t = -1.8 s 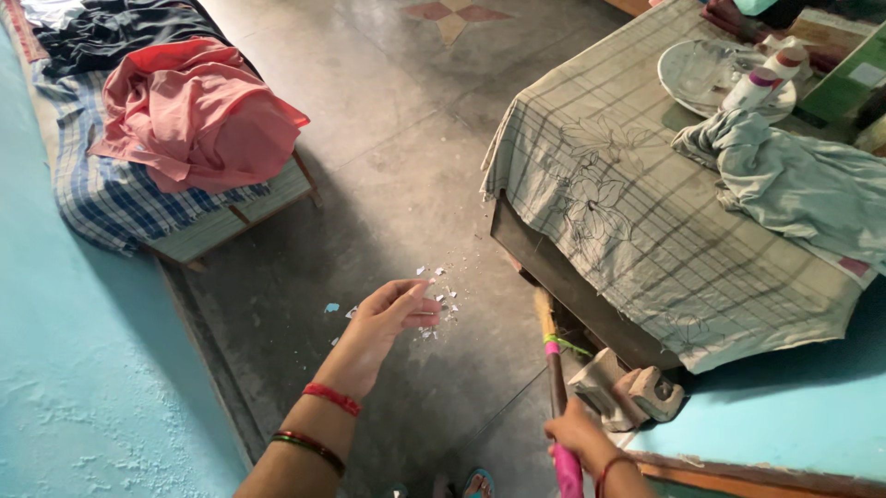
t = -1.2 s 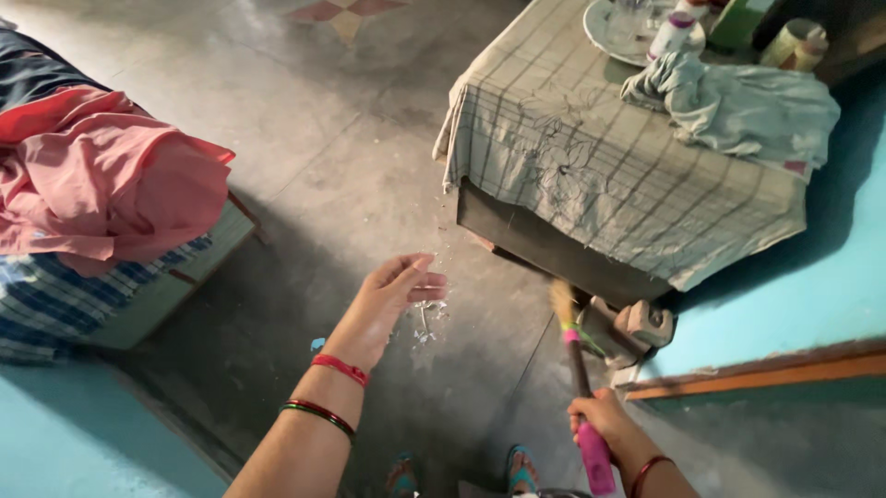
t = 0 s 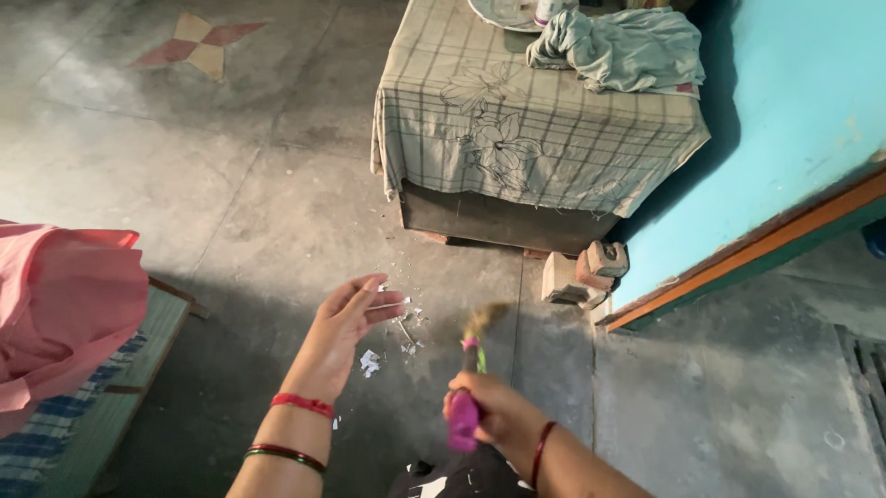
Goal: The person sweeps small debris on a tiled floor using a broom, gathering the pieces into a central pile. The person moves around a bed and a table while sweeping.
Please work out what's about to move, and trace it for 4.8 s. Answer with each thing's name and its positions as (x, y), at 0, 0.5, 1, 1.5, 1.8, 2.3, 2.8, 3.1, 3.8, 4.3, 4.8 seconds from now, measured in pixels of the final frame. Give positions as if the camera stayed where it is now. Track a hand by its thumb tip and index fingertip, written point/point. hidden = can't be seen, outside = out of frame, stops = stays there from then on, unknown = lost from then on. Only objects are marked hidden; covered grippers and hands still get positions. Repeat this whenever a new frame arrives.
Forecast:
grass broom with pink handle: (469, 362) (503, 345) (490, 335) (490, 307) (516, 310) (551, 231) (581, 225) (554, 213) (567, 224) (556, 262) (531, 229)
pile of white paper scraps: (404, 329) (404, 329) (404, 329) (404, 329) (404, 329) (404, 329) (404, 329) (404, 329) (404, 329) (404, 329) (393, 279)
left hand: (370, 286)/(386, 280) (362, 275)/(377, 269) (342, 280)/(357, 275) (350, 274)/(362, 271) (387, 251)/(391, 249) (424, 254)/(421, 252) (452, 241)/(444, 238) (456, 244)/(448, 242) (443, 257)/(435, 255) (445, 252)/(438, 251) (442, 260)/(433, 258)
right hand: (452, 384)/(452, 390) (486, 371)/(492, 387) (507, 373)/(511, 372) (568, 344)/(549, 315) (578, 297)/(576, 277) (594, 216)/(593, 208) (621, 190)/(608, 180) (595, 207)/(594, 194) (609, 203)/(601, 189) (600, 228)/(588, 220) (574, 219)/(568, 205)

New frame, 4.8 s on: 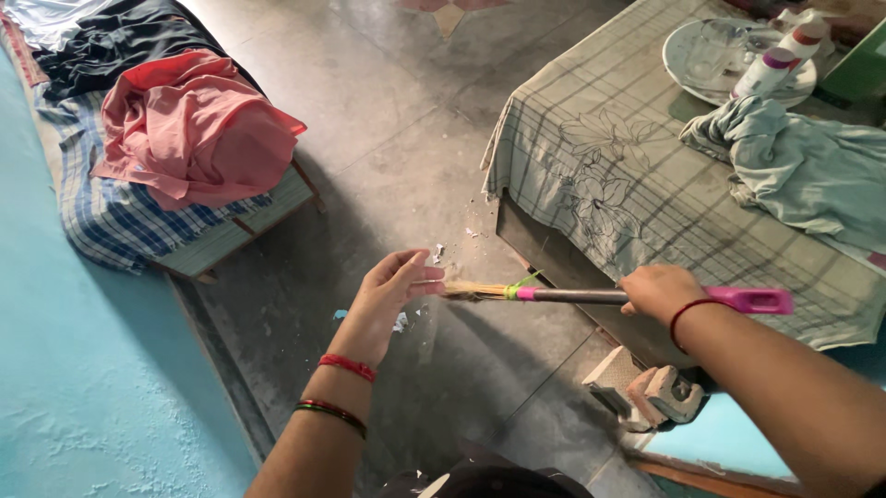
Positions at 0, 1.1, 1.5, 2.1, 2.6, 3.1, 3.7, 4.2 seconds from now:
grass broom with pink handle: (579, 296) (550, 368) (566, 305) (532, 343) (547, 369) (520, 346) (536, 332) (498, 406)
left hand: (420, 257)/(430, 255) (414, 258)/(425, 256) (417, 260)/(428, 258) (395, 266)/(408, 264) (409, 265)/(420, 263) (409, 272)/(421, 268) (394, 273)/(408, 272) (388, 269)/(402, 267)
right hand: (627, 314)/(633, 298) (613, 359)/(608, 341) (617, 327)/(623, 312) (581, 359)/(586, 343) (608, 369)/(605, 348) (575, 370)/(574, 349) (585, 359)/(587, 339) (556, 404)/(546, 383)

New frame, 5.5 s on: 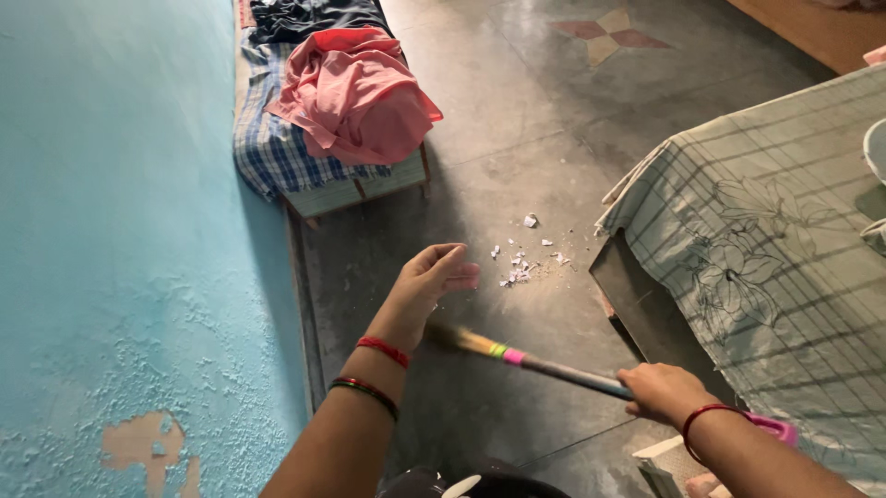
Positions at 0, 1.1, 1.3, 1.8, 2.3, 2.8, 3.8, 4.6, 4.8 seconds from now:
grass broom with pink handle: (568, 375) (483, 408) (500, 375) (460, 358) (474, 315) (448, 306) (415, 275) (462, 291) (437, 321)
left hand: (457, 249)/(468, 250) (397, 224)/(412, 228) (362, 218)/(379, 222) (336, 189)/(356, 194) (298, 184)/(319, 187) (287, 172)/(308, 177) (259, 175)/(282, 180) (313, 180)/(332, 185) (325, 176)/(345, 182)
right hand: (630, 413)/(628, 393) (539, 416)/(537, 399) (551, 395)/(553, 377) (514, 370)/(518, 353) (517, 344)/(528, 331) (493, 317)/(495, 304) (454, 276)/(456, 275) (508, 322)/(511, 312) (483, 345)/(489, 333)

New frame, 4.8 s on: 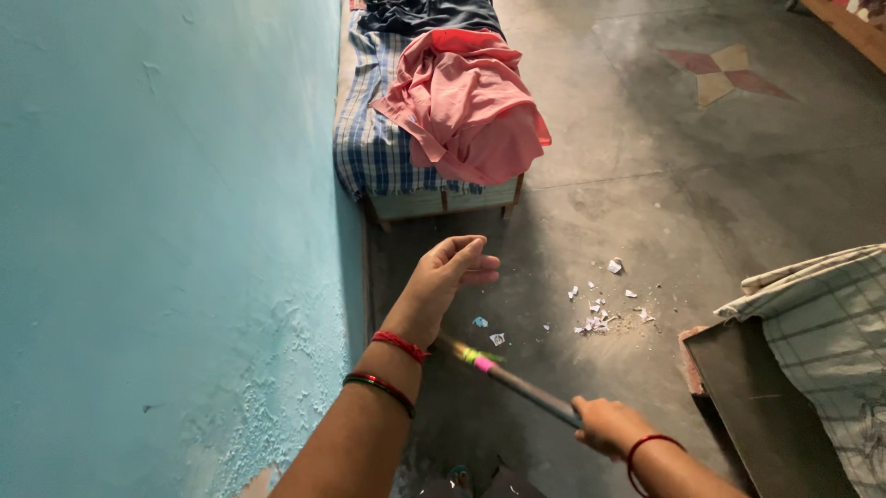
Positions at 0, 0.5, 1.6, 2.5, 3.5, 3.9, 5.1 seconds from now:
grass broom with pink handle: (526, 390) (592, 387) (637, 488) (689, 448) (502, 272) (494, 276) (406, 257)
small light blue scrap: (479, 321) (559, 310) (579, 304) stops
left hand: (476, 240)/(487, 243) (498, 263)/(507, 264) (598, 320)/(599, 317) (601, 322)/(600, 315) (385, 189)/(395, 187) (380, 172)/(394, 172) (335, 198)/(350, 204)
right hand: (582, 433)/(587, 418) (638, 458)/(650, 443) outside outside (554, 264)/(545, 260) (552, 306)/(548, 291) (407, 273)/(409, 280)

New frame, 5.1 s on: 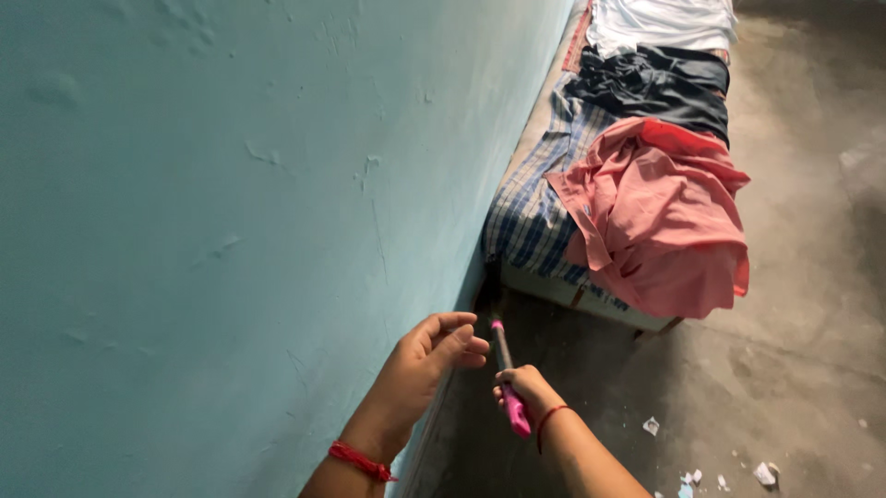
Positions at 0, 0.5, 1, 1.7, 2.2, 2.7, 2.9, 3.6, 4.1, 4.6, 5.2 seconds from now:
grass broom with pink handle: (503, 350) (520, 379) (529, 380) (514, 407) (569, 420) (577, 490) (609, 489) outside (581, 431) (562, 377) (589, 400)
left hand: (466, 323)/(477, 321) (497, 327)/(508, 320) (504, 335)/(514, 327) (530, 344)/(541, 333) (536, 359)/(545, 346) (581, 431)/(585, 407) (599, 470)/(602, 440) outside/(676, 482) (606, 400)/(610, 390) (524, 326)/(528, 329) (552, 321)/(561, 319)
right hand: (497, 369)/(496, 376) (524, 398)/(521, 409) (535, 409)/(533, 419) (525, 449)/(529, 458) (558, 462)/(570, 459) outside outside outside (576, 468)/(586, 461) (556, 412)/(565, 410) (575, 433)/(570, 443)

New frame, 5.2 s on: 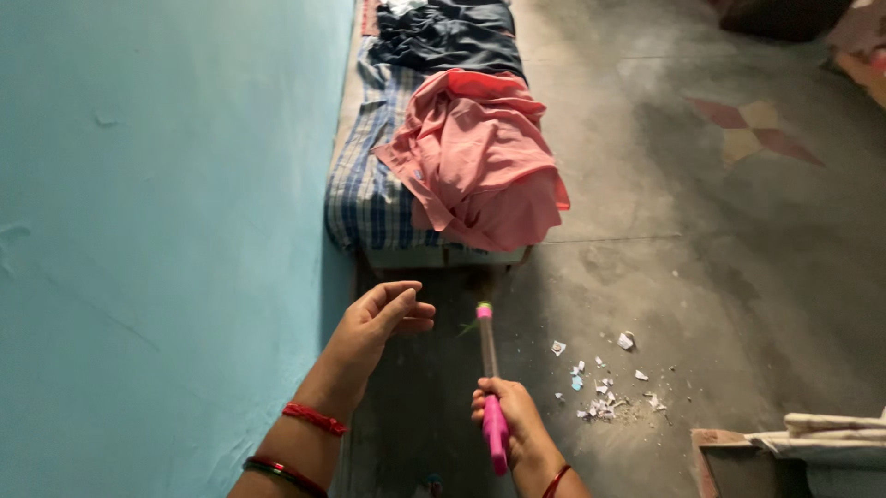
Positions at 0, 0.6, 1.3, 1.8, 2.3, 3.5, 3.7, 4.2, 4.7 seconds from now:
grass broom with pink handle: (489, 346) (526, 378) (562, 414) (572, 480) outside outside outside outside outside
left hand: (409, 293)/(422, 287) (459, 290)/(473, 285) (523, 330)/(536, 325) (554, 376)/(564, 368) (604, 429)/(611, 420) (722, 377)/(719, 386) (712, 375)/(708, 387) (720, 422)/(719, 435) (758, 496)/outside
right hand: (485, 379)/(483, 390) (510, 423)/(527, 418) (563, 489)/(575, 471) outside outside outside outside outside outside

